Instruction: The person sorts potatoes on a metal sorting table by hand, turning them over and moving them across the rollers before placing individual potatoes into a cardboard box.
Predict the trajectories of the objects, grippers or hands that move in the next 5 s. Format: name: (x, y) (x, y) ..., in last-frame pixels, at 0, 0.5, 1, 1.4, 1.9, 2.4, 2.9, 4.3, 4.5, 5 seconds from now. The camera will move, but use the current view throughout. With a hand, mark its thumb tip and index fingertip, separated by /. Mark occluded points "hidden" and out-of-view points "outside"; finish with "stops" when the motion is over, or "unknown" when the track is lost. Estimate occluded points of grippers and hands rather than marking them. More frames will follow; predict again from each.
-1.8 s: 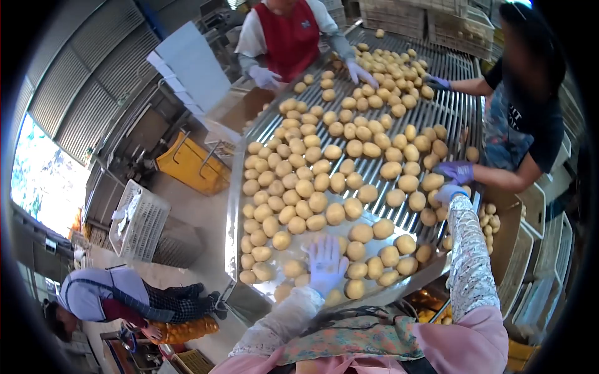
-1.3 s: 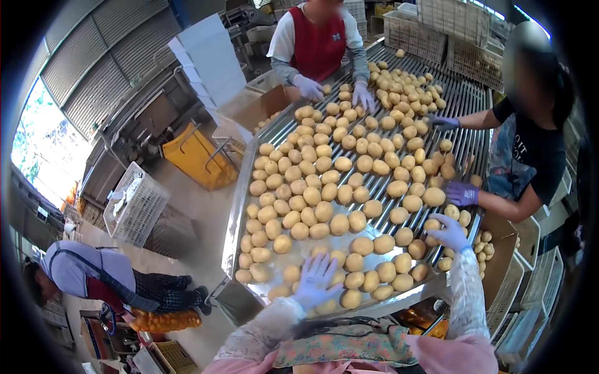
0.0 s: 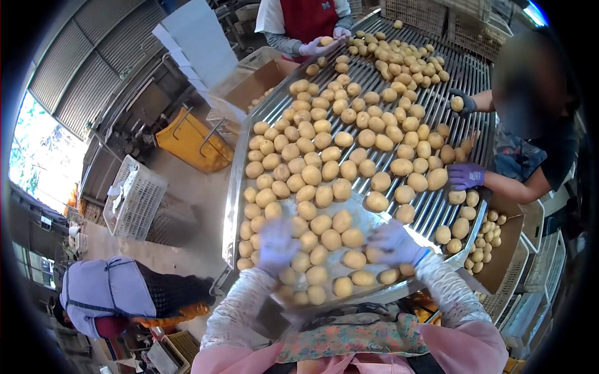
left hand: (299, 244)/(291, 223) (372, 261)/(368, 235) (320, 275)/(318, 257) (371, 251)/(376, 228) (341, 276)/(341, 255) (330, 277)/(320, 254) (326, 269)/(317, 250) (328, 273)/(320, 251) (292, 292)/(287, 273) (300, 216)/(285, 201)
right hand: (378, 254)/(372, 242) (372, 203)/(371, 182) (364, 287)/(360, 270) (343, 288)/(345, 287) (366, 288)/(365, 279) (366, 268)/(365, 247) (383, 276)/(383, 263) (356, 198)/(353, 175) (336, 164)/(330, 145) (343, 232)/(333, 214)

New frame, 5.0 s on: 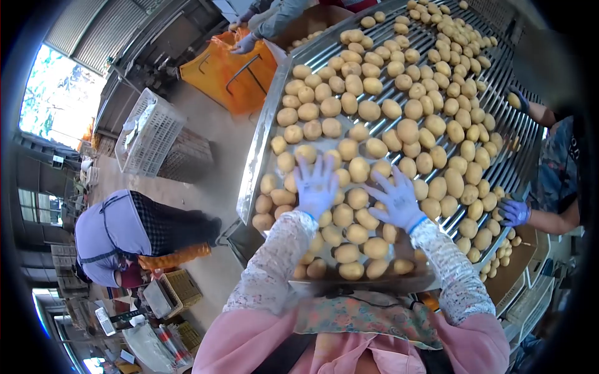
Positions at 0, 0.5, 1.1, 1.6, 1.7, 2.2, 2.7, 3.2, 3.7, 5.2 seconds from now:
yellow potato: hidden hidden hidden (396, 202) (396, 202) (394, 167) (506, 260) hidden hidden hidden
left hand: (331, 180)/(317, 159) (284, 259)/(280, 241) (329, 195)/(319, 172) (326, 261)/(327, 235) (312, 252)/(306, 228) (333, 235)/(321, 209) (337, 227)/(328, 201) (323, 267)/(331, 247) (320, 220)/(309, 198) (380, 270)/(384, 239)
right hand: (374, 210)/(368, 188) (346, 271)/(336, 252) (441, 204)/(446, 189) (378, 259)/(381, 236) (358, 259)/(359, 236) (391, 174)/(389, 169) (496, 257)/(512, 250) (380, 268)/(384, 241) (464, 227)/(475, 216) (435, 263)/(429, 254)

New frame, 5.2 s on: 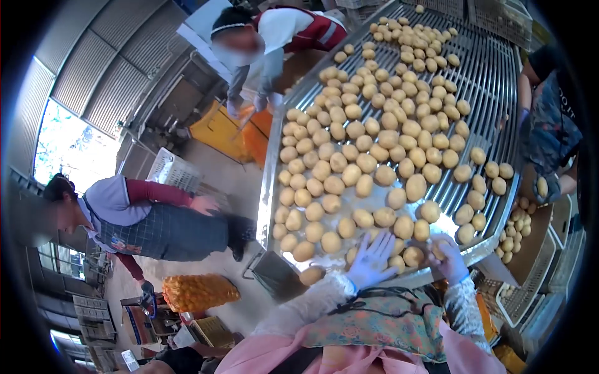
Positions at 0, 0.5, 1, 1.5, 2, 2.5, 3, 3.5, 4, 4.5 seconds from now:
yellow potato: (437, 251) (436, 264) (451, 273) hidden hidden hidden hidden hidden hidden hidden
yellow potato: hidden hidden hidden hidden hidden hidden hidden hidden (420, 251) (487, 245)
left hand: (393, 266)/(390, 236) (399, 263)/(395, 236) (387, 252)/(381, 227) (387, 262)/(387, 237) (338, 250)/(329, 227) (322, 203)/(310, 187) (371, 241)/(372, 218) (328, 238)/(321, 220) (391, 198)/(391, 184) (348, 268)/(351, 247)
right hand: (442, 244)/(435, 238) (438, 259)/(435, 251) (454, 263)/(453, 261) unknown

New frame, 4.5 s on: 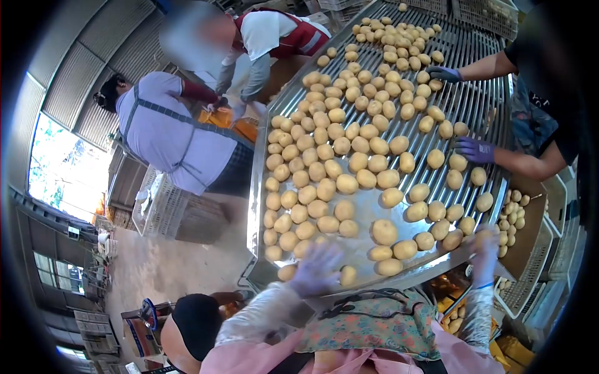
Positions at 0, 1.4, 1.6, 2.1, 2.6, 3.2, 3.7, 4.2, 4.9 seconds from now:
oblong yellow potato: hidden (399, 197) (451, 203) hidden hidden hidden hidden hidden hidden
yellow potato: hidden hidden (448, 176) (448, 176) (438, 182) (514, 207) hidden hidden hidden
left hand: (338, 272)/(340, 251) (388, 261)/(388, 234) (337, 250)/(331, 230) (352, 275)/(351, 250) (349, 274)/(346, 250) (369, 170)/(366, 157) (397, 255)/(397, 229) (350, 248)/(337, 227) (347, 265)/(338, 243)
right hand: (479, 237)/(481, 228) (399, 201)/(392, 188) (448, 212)/(456, 192) (418, 245)/(423, 218) (429, 191)/(437, 174) (505, 215)/(518, 204) (426, 226)/(425, 216) (425, 229)/(425, 214) (357, 245)/(349, 225)

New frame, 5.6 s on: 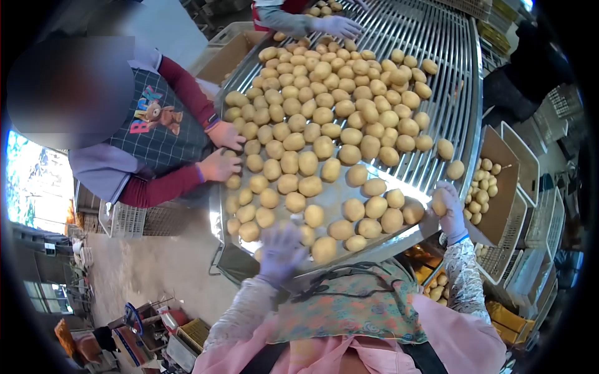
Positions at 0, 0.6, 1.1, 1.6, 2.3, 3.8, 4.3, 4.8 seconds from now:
left hand: (301, 249)/(295, 227) (289, 257)/(280, 235) (287, 227)/(274, 205) (336, 243)/(332, 217) (293, 220)/(278, 201) (304, 256)/(302, 234) (287, 221)/(265, 199) (353, 229)/(344, 202)
right hand: (440, 193)/(435, 187) (359, 242)/(351, 212) (363, 192)/(358, 187) (364, 209)/(361, 188) (434, 174)/(440, 158) (357, 235)/(353, 207) (389, 140)/(392, 125) (378, 162)/(375, 136)

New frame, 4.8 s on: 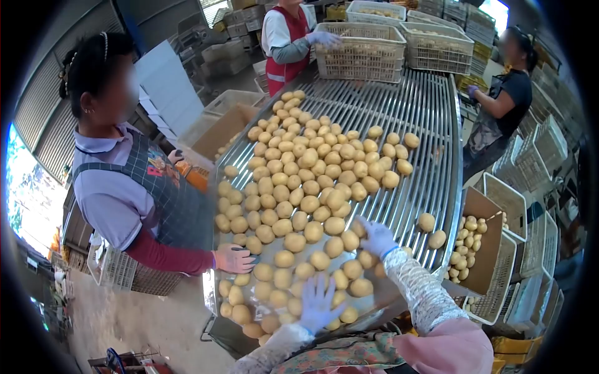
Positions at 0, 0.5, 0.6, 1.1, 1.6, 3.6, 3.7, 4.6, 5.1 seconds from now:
round yellow potato: (359, 228) (378, 270) (383, 269) (482, 222) hidden hidden hidden hidden hidden
yellow potato: hidden hidden hidden hidden hidden (406, 281) (460, 258) hidden hidden
left hand: (340, 303)/(331, 280) (312, 297)/(293, 282) (326, 296)/(307, 278) (288, 291)/(269, 277) (269, 326)/(259, 311) (349, 320)/(352, 298) (315, 330)/(319, 311) (303, 310)/(287, 293) (276, 319)/(260, 305)
right hand: (362, 241)/(359, 217) (373, 260)/(371, 246) (387, 252)/(374, 246) (469, 229)/(480, 218) (321, 328)/(306, 312) (413, 279)/(409, 271) (450, 261)/(455, 252) (402, 275)/(404, 253) (312, 319)/(306, 304)

